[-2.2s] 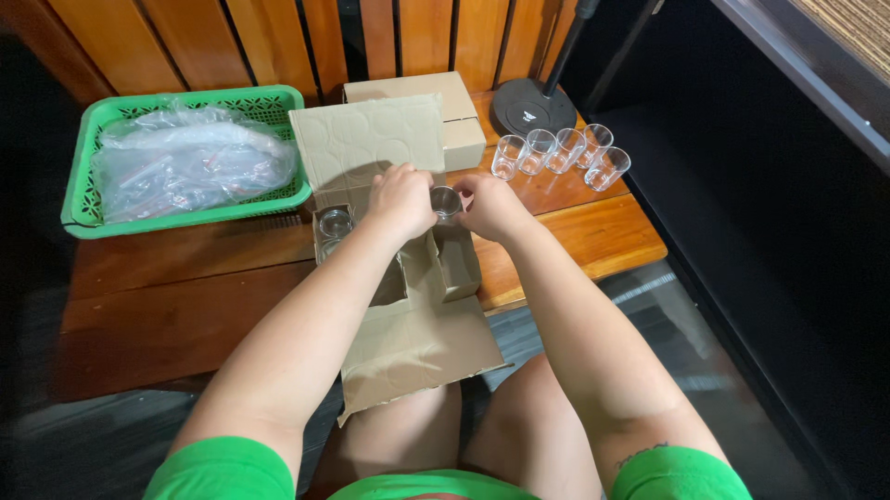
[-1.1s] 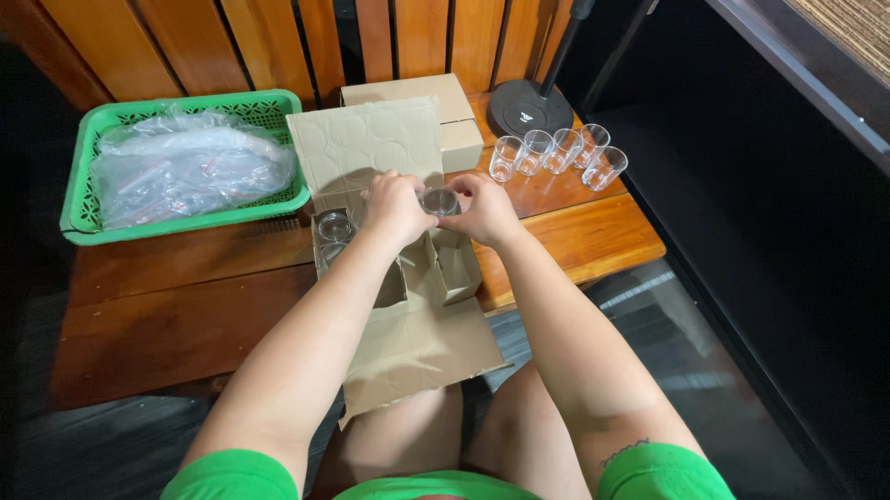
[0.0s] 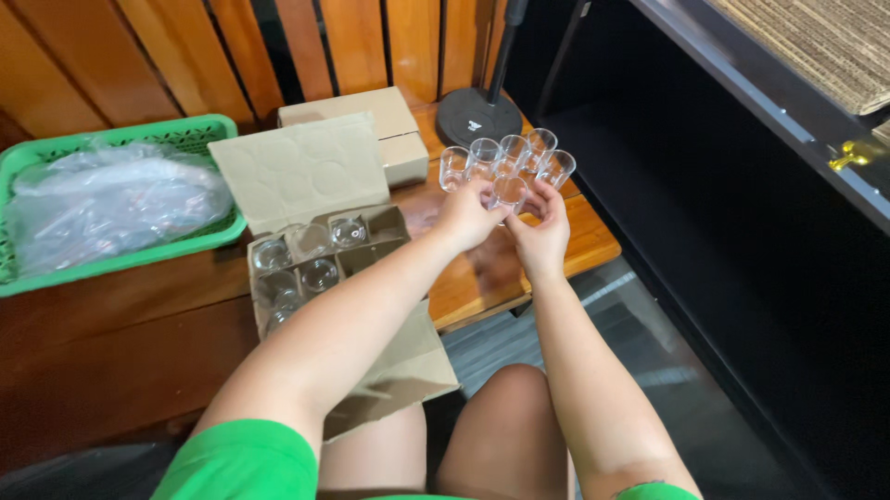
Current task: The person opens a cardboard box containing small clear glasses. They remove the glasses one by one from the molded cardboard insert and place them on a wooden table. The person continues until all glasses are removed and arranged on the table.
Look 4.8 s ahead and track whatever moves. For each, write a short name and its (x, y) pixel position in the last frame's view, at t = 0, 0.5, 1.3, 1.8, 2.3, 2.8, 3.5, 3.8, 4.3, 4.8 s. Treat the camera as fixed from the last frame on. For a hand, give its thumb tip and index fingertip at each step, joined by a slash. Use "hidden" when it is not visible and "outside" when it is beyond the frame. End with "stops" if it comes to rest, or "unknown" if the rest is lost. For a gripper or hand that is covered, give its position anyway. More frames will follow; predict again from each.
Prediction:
small clear glass: (509, 193) (527, 179) stops
small clear glass: (348, 232) (348, 232) (348, 232) (348, 232) (348, 232) (339, 230) (340, 230) (339, 227) (353, 198) (432, 183)
left hand: (508, 206)/(496, 189) (531, 193)/(519, 171) (527, 187)/(515, 178) (448, 203)/(448, 187) (323, 235)/(328, 217) (330, 247)/(329, 223) (331, 247)/(331, 221) (329, 248)/(328, 218) (357, 228)/(341, 190) (423, 189)/(419, 184)
right hand: (503, 210)/(537, 181) (525, 189)/(551, 174) (520, 183)/(545, 180) (513, 196)/(519, 190) (371, 230)/(365, 214) (346, 245)/(347, 219) (340, 247)/(353, 223) (332, 251)/(349, 225) (362, 207)/(371, 179) (437, 204)/(455, 165)

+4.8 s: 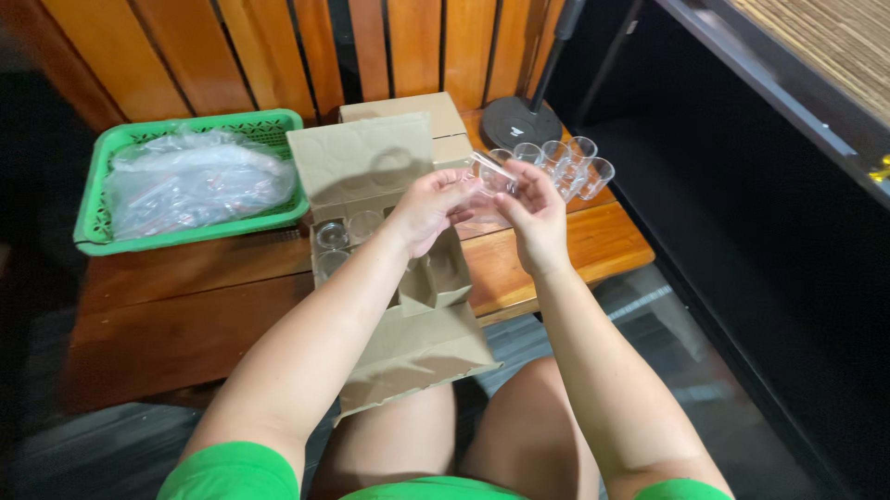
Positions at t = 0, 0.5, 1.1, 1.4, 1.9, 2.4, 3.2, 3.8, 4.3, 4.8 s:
small clear glass: (491, 175) (527, 203) (538, 195) (539, 193) (539, 192) (540, 191) stops
small clear glass: (373, 265) (373, 265) (373, 265) (373, 265) (373, 265) (373, 265) (373, 265) (370, 258) (375, 243) (446, 197)
left hand: (483, 180)/(475, 177) (540, 219)/(515, 191) (550, 216)/(527, 191) (555, 213)/(528, 186) (556, 212)/(528, 183) (565, 213)/(546, 193) (367, 269)/(362, 248) (353, 266)/(356, 251) (353, 249)/(355, 235) (438, 198)/(444, 216)
right hand: (494, 194)/(512, 160) (523, 222)/(544, 202) (536, 213)/(556, 199) (531, 206)/(559, 193) (531, 204)/(557, 193) (557, 215)/(563, 203) (395, 249)/(393, 237) (371, 279)/(383, 249) (361, 265)/(381, 232) (439, 210)/(469, 159)

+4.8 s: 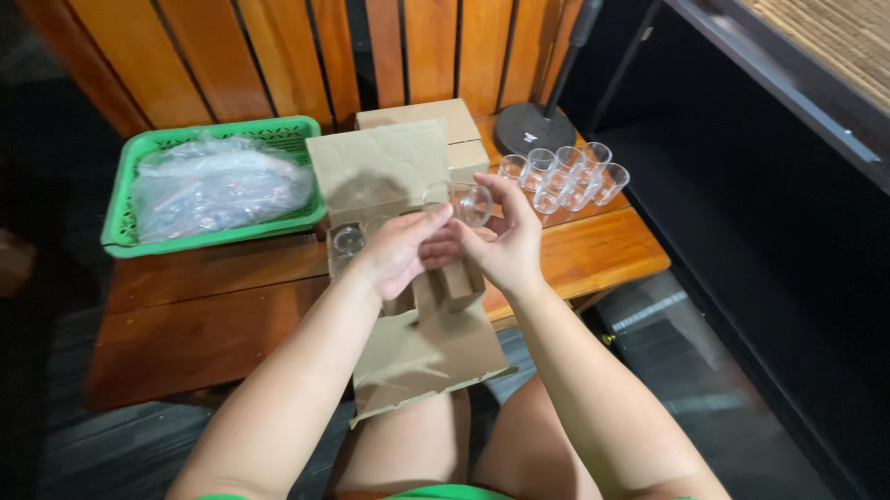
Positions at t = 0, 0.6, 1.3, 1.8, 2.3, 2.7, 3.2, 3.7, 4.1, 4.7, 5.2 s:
small clear glass: (462, 203) (514, 210) (530, 194) (530, 195) (529, 194) (529, 193) (522, 198) stops
small clear glass: (359, 308) (359, 308) (359, 308) (359, 308) (359, 308) (359, 308) (359, 308) (359, 308) (348, 303) (349, 301) (347, 263)
left hand: (455, 204)/(460, 222) (525, 228)/(497, 198) (536, 212)/(518, 189) (537, 213)/(516, 192) (540, 207)/(515, 191) (537, 209)/(512, 193) (369, 226)/(356, 211) (335, 319)/(328, 295) (337, 320)/(332, 296) (338, 318)/(334, 295) (337, 281)/(329, 248)
right hand: (456, 216)/(486, 165) (518, 231)/(540, 206) (524, 214)/(542, 203) (533, 214)/(546, 202) (535, 211)/(548, 203) (540, 217)/(549, 206) (503, 200)/(508, 195) (374, 295)/(365, 278) (361, 320)/(360, 292) (346, 325)/(362, 294) (341, 283)/(351, 249)

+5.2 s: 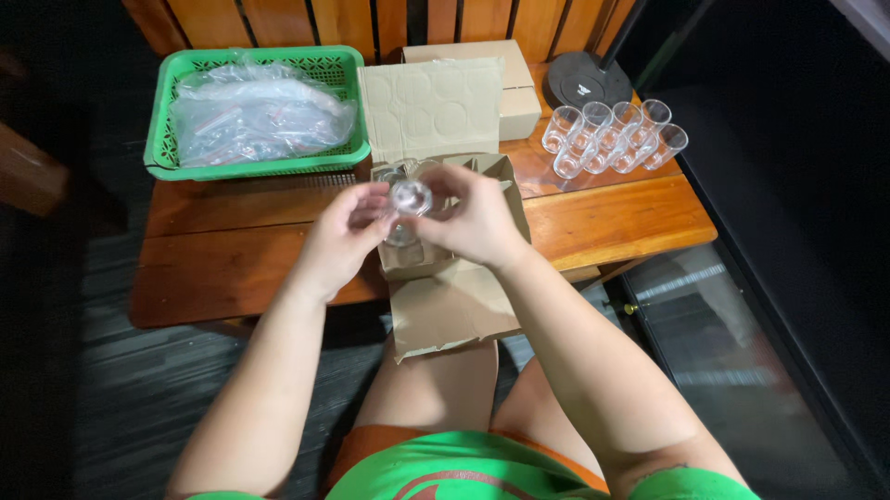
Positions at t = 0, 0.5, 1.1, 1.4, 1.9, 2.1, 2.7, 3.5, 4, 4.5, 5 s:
small clear glass: (409, 201) (500, 155) (611, 171) (654, 183) (672, 186) (674, 183) stops
left hand: (395, 220)/(387, 186) (506, 167)/(505, 164) (633, 188)/(609, 144) (665, 198)/(659, 161) (693, 206)/(674, 172) (696, 201)/(675, 172) (704, 206)/(675, 171) (647, 219)/(638, 198) (419, 159)/(418, 140) (407, 186)/(408, 161) (410, 188)/(406, 163)
right hand: (406, 220)/(416, 186) (511, 189)/(540, 129) (629, 191)/(665, 160) (654, 197)/(689, 174) (666, 191)/(702, 180) (665, 189)/(699, 178) (667, 190)/(704, 175) (680, 193)/(693, 179) (492, 173)/(490, 164) (442, 187)/(437, 165) (441, 189)/(429, 163)

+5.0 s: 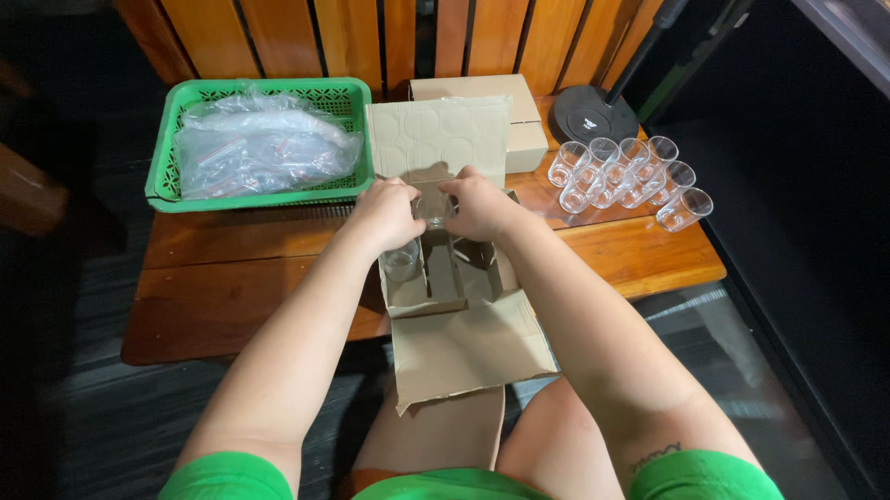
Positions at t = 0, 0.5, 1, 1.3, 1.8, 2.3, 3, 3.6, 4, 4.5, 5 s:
small clear glass: (434, 207) (436, 202) (500, 167) (576, 188) (644, 227) (653, 222) (656, 219) (657, 218) (654, 211) stops
left hand: (421, 223)/(417, 197) (429, 219)/(424, 188) (502, 190)/(489, 145) (578, 208)/(567, 165) (650, 247)/(633, 215) (662, 246)/(644, 217) (663, 239)/(650, 213) (676, 240)/(651, 216) (603, 247)/(603, 222) (398, 274)/(393, 242) (387, 285)/(380, 244)
right hand: (453, 224)/(441, 198) (446, 217)/(444, 189) (498, 203)/(516, 149) (564, 218)/(595, 172) (641, 244)/(673, 219) (656, 236)/(687, 219) (657, 233)/(690, 223) (653, 229)/(680, 225) (678, 229)/(687, 224) (488, 222)/(493, 212) (406, 279)/(415, 238)

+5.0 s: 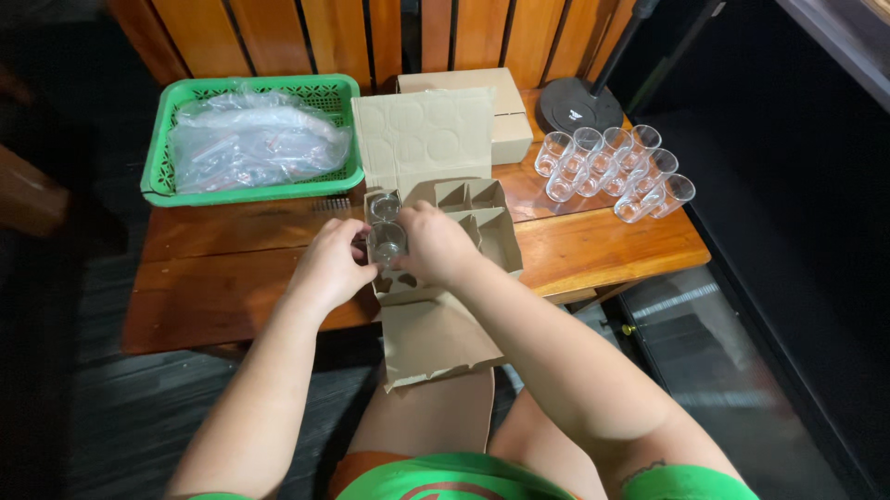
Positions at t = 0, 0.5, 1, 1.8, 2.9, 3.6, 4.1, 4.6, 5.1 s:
small clear glass: (387, 244) (386, 242) (386, 242) (539, 197) (608, 200) stops
left hand: (375, 274)/(368, 234) (375, 263)/(368, 230) (376, 261)/(368, 228) (545, 220)/(534, 167) (610, 218)/(594, 204) (610, 216)/(594, 207) (585, 199)/(573, 203) (377, 187)/(373, 173) (368, 228)/(368, 203)
right hand: (393, 267)/(402, 228) (393, 270)/(406, 236) (385, 268)/(406, 231) (534, 218)/(565, 188) (609, 213)/(637, 203) (607, 210)/(633, 212) (560, 179)/(579, 181) (406, 186)/(404, 177) (391, 217)/(392, 204)

